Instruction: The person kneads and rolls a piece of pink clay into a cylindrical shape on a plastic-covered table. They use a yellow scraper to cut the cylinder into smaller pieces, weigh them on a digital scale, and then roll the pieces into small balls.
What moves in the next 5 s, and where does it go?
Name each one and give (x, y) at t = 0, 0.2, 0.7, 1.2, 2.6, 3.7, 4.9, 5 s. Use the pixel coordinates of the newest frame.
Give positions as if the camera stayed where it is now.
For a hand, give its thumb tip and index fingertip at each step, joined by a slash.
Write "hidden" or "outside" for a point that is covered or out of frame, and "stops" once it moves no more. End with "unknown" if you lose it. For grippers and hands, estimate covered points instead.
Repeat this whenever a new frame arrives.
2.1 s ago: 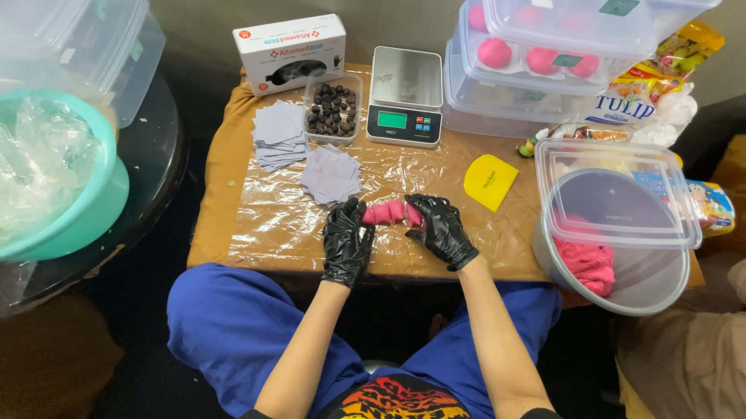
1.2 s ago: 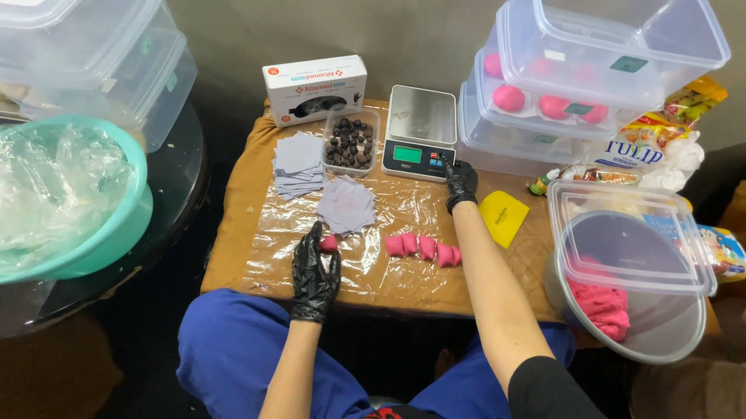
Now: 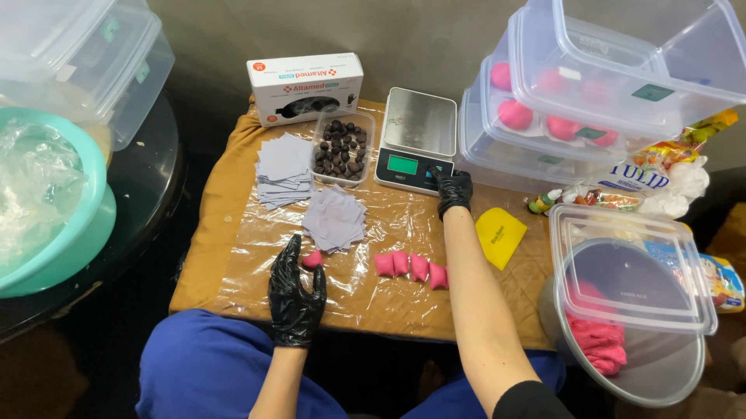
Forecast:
pink dough piece: (401, 263) (401, 263) (401, 263) (401, 263) (407, 264) (397, 109) stops
pink dough piece: (418, 268) (418, 268) (418, 268) (421, 269) (426, 128) stops
small pink dough piece: (448, 279) (448, 279) hidden hidden hidden (450, 278) (403, 130) (403, 130)
right hand: (431, 167)/(443, 173) (432, 166)/(441, 172) (417, 239)/(422, 230) (411, 275)/(419, 259) (403, 268)/(413, 252) (454, 270)/(458, 258) (422, 136)/(427, 122) (437, 143)/(437, 130)

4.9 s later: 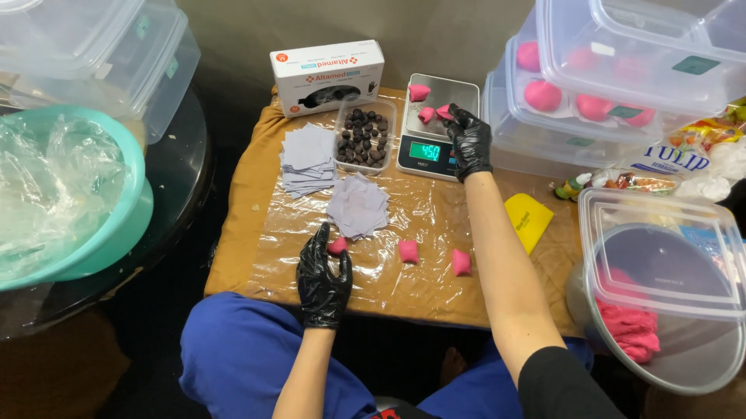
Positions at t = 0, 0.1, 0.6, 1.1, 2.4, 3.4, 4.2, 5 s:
pink dough piece: (418, 92) (418, 92) (418, 92) (418, 92) (423, 90) (431, 104) stops
small pink dough piece: (427, 114) (427, 114) (427, 114) (427, 114) (427, 114) (402, 163) (362, 260) (434, 119)
left hand: (343, 248)/(326, 225) (343, 249)/(325, 226) (342, 251)/(324, 227) (341, 249)/(324, 226) (340, 251)/(325, 228) (348, 251)/(333, 229) (363, 264)/(359, 253) (351, 253)/(348, 246)
right hand: (442, 121)/(447, 107) (458, 128)/(458, 115) (447, 262)/(461, 243) (447, 261)/(460, 246) (427, 96)/(425, 83) (401, 166)/(396, 155) (355, 263)/(359, 254) (468, 133)/(470, 116)

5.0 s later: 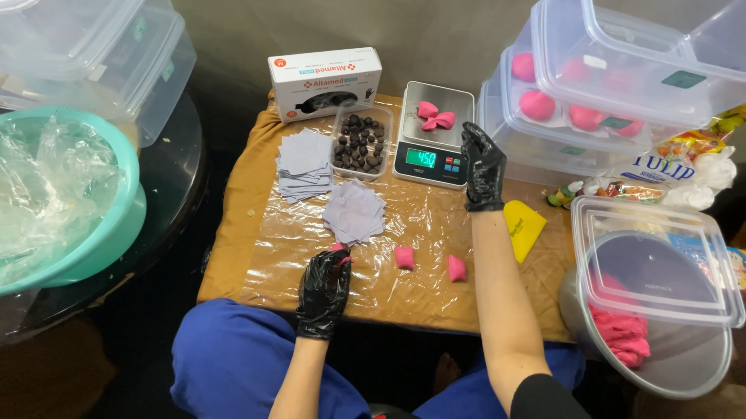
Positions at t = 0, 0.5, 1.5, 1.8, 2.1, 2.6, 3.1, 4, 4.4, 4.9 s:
pink dough end piece: (338, 248) (338, 248) (338, 254) (320, 253) (312, 250) (308, 257) stops
pink dough piece: (404, 257) (404, 257) (403, 258) (412, 246) (371, 249) (336, 261) stops
pink dough piece: (445, 120) (445, 120) (445, 120) (445, 120) (445, 120) (445, 120) (440, 156) (429, 238) (432, 261) (435, 253)
pink dough piece: (457, 269) (457, 269) (430, 258) (423, 255) (383, 259) (328, 269) stops
left hand: (349, 257)/(346, 249) (351, 261)/(351, 252) (343, 257)/(336, 242) (328, 256)/(316, 245) (316, 253)/(305, 244) (314, 258)/(288, 238) (321, 257)/(295, 237) (322, 256)/(297, 239) (321, 259)/(296, 241) (327, 257)/(300, 240)
right hand: (464, 140)/(466, 123) (475, 223)/(476, 209) (390, 262)/(404, 235) (403, 248)/(413, 235) (361, 255)/(369, 237) (358, 230)/(356, 211) (431, 130)/(419, 113) (417, 238)/(436, 224) (437, 240)/(441, 227) (428, 248)/(441, 228)

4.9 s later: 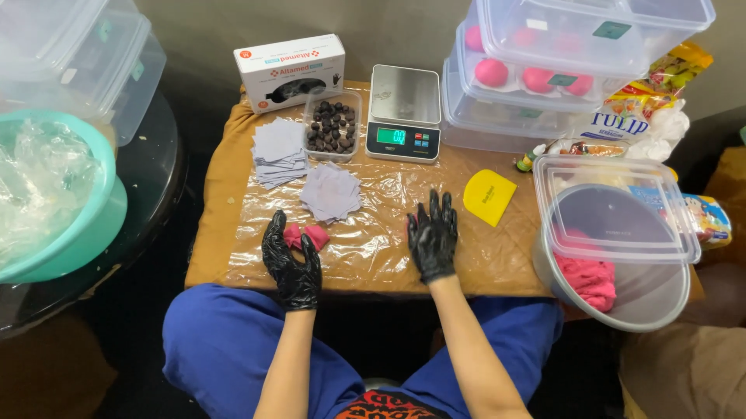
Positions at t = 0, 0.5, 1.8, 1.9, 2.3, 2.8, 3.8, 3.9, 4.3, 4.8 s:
pink dough piece: (411, 221) (421, 232) hidden hidden hidden (424, 226) (417, 236) (420, 237) hidden hidden
left hand: (306, 229)/(278, 215) (305, 230)/(281, 213) (306, 230)/(284, 213) (306, 230)/(283, 214) (306, 230)/(283, 213) (306, 229)/(282, 212) (410, 258)/(399, 215) stops
right hand: (405, 218)/(416, 198) (408, 234)/(429, 211) (387, 207)/(415, 183) (364, 234)/(381, 203) (396, 204)/(421, 184) (406, 219)/(434, 199) (402, 231)/(409, 204) (406, 237)/(418, 208) (393, 196)/(409, 174) (413, 198)/(441, 177)

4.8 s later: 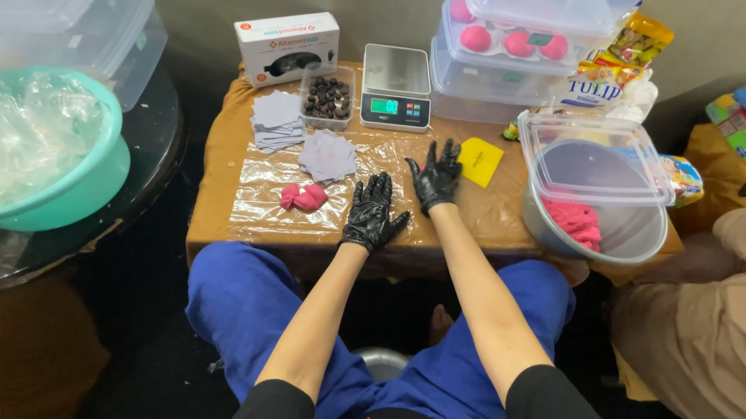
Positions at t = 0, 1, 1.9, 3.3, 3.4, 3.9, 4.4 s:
pink dough piece: hidden hidden (413, 185) (403, 201) stops
left hand: (408, 219)/(390, 180) (410, 216)/(392, 181) (399, 238)/(403, 208) (382, 223)/(385, 217) (381, 225)/(386, 216) (383, 226)/(384, 218) (384, 220)/(390, 221)
right hand: (405, 164)/(431, 144) (397, 180)/(412, 154) (397, 190)/(409, 158) (385, 202)/(390, 174) (384, 214)/(384, 192) (390, 213)/(388, 190) (401, 208)/(396, 188)

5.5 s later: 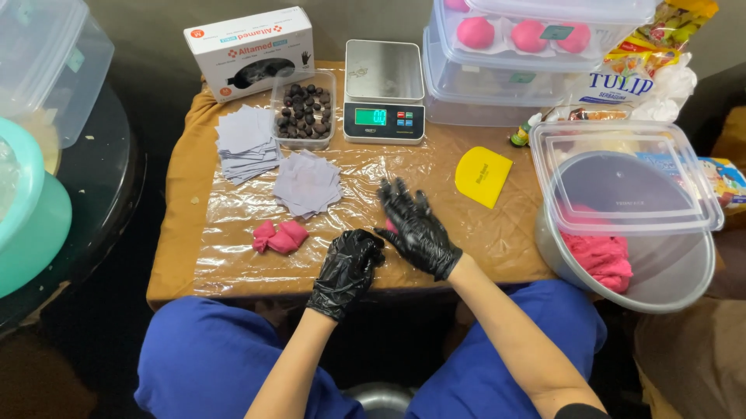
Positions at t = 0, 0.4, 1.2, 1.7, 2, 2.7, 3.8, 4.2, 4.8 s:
pink dough piece: (394, 225) (402, 221) (407, 219) (396, 233) (401, 228) (409, 217) (397, 225) (392, 228) hidden
right hand: (377, 229)/(381, 194) (399, 214)/(400, 193) (397, 227)/(399, 201) (392, 226)/(387, 200) (378, 244)/(363, 216) (396, 219)/(402, 191) (375, 246)/(372, 214) (376, 233)/(374, 198) (378, 256)/(377, 223)

